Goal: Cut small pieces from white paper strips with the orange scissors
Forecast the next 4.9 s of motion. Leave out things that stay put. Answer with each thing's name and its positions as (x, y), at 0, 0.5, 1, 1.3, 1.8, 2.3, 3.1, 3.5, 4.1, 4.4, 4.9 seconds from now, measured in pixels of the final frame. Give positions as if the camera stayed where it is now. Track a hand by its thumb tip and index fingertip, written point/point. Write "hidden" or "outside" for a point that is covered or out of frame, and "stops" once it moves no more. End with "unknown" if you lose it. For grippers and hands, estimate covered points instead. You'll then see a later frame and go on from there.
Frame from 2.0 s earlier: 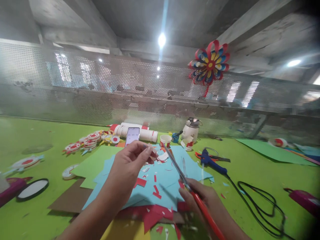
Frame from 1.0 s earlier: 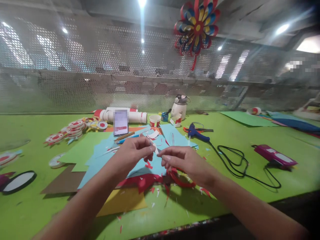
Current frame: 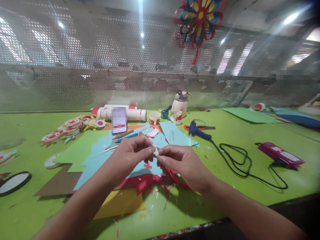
right hand: (157, 159)/(155, 161) (157, 160)/(156, 163) (158, 160)/(158, 163) (157, 159)/(159, 164) (159, 157)/(158, 161) (158, 157)/(158, 162) (158, 160)/(160, 159) (158, 158)/(159, 164) (160, 158)/(162, 162) (161, 156)/(160, 160) (160, 159)/(158, 162)

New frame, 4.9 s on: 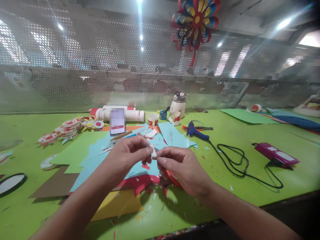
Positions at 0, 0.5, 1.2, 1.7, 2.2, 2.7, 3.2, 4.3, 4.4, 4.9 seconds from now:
left hand: (153, 150)/(151, 154) (156, 151)/(153, 155) (151, 146)/(149, 152) (152, 147)/(149, 153) (151, 147)/(149, 152) (156, 151)/(154, 158) (159, 154)/(156, 161) (153, 151)/(149, 154) (152, 153)/(147, 156) (148, 152)/(147, 150)
right hand: (157, 159)/(155, 162) (157, 159)/(158, 164) (156, 161)/(157, 164) (157, 161)/(158, 163) (155, 168)/(166, 177) (163, 148)/(159, 164) (156, 158)/(159, 166) (164, 150)/(167, 153) (165, 151)/(167, 152) (173, 169)/(173, 162)

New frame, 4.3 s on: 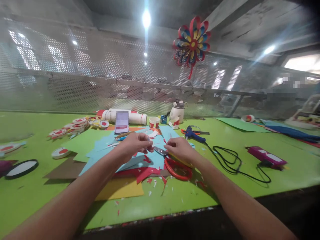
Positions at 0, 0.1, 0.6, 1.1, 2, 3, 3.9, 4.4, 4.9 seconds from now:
orange-handled scissors: (169, 158) (169, 158) (168, 161) (172, 156) (177, 156) (180, 153) (169, 132) (168, 133) (174, 131)
small red paper piece: hidden hidden hidden hidden hidden hidden (155, 137) (158, 139) (160, 143)
left hand: (155, 143)/(152, 145) (154, 145)/(150, 147) (150, 147)/(150, 145) (148, 143)/(143, 145) (143, 146)/(144, 146) (147, 157)/(144, 157) (154, 140)/(155, 140) (160, 141)/(159, 140) (162, 143)/(159, 146)
right hand: (164, 146)/(167, 150) (165, 147)/(167, 149) (172, 162)/(172, 158) (181, 162)/(175, 147) (180, 160)/(177, 148) (180, 154)/(179, 148) (159, 133)/(159, 136) (156, 144)/(158, 133) (160, 143)/(162, 133)

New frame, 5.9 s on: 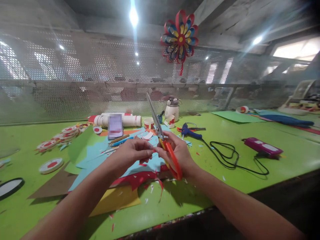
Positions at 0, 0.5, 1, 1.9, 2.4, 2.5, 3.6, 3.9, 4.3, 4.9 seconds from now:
orange-handled scissors: (163, 138) (163, 139) (162, 138) (154, 150) (153, 150) (152, 150) (154, 152) (155, 152) (158, 151) (168, 160)
small red paper piece: (154, 149) (153, 146) (153, 150) (128, 123) (127, 123) (128, 123) (129, 124) (127, 123) (122, 123) (126, 135)
left hand: (156, 153)/(156, 154) (157, 146)/(154, 151) (156, 148)/(153, 153) (126, 121)/(127, 124) (127, 121)/(129, 124) (127, 121)/(130, 124) (126, 122)/(131, 125) (126, 121)/(129, 125) (122, 120)/(121, 124) (131, 130)/(128, 133)
right hand: (154, 150)/(156, 134) (153, 150)/(157, 134) (153, 151)/(154, 138) (151, 157)/(145, 155) (149, 158)/(144, 155) (148, 157)/(144, 155) (149, 160)/(146, 160) (151, 159)/(148, 160) (161, 153)/(151, 159) (173, 165)/(162, 171)

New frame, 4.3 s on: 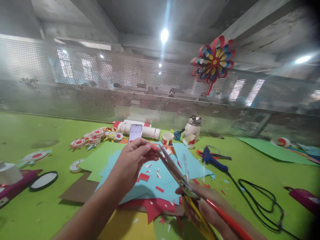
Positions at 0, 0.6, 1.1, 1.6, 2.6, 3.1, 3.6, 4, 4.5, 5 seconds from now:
orange-handled scissors: (190, 191) (201, 207) (208, 217) (209, 219) (214, 234) (216, 235) (216, 236) stops
small red paper piece: (154, 147) (156, 162) (156, 169) (156, 170) (162, 178) (162, 178) stops
left hand: (155, 145)/(153, 149) (161, 157)/(159, 160) (162, 163)/(162, 163) (163, 166)/(162, 165) (167, 174)/(166, 173) (167, 174)/(167, 173) (167, 174)/(167, 174) stops
right hand: (199, 201)/(179, 196) (212, 222)/(190, 215) (220, 236)/(188, 225) (220, 239)/(187, 221) outside/(206, 239) outside/(207, 239) outside/(206, 239) outside/(206, 239) outside outside

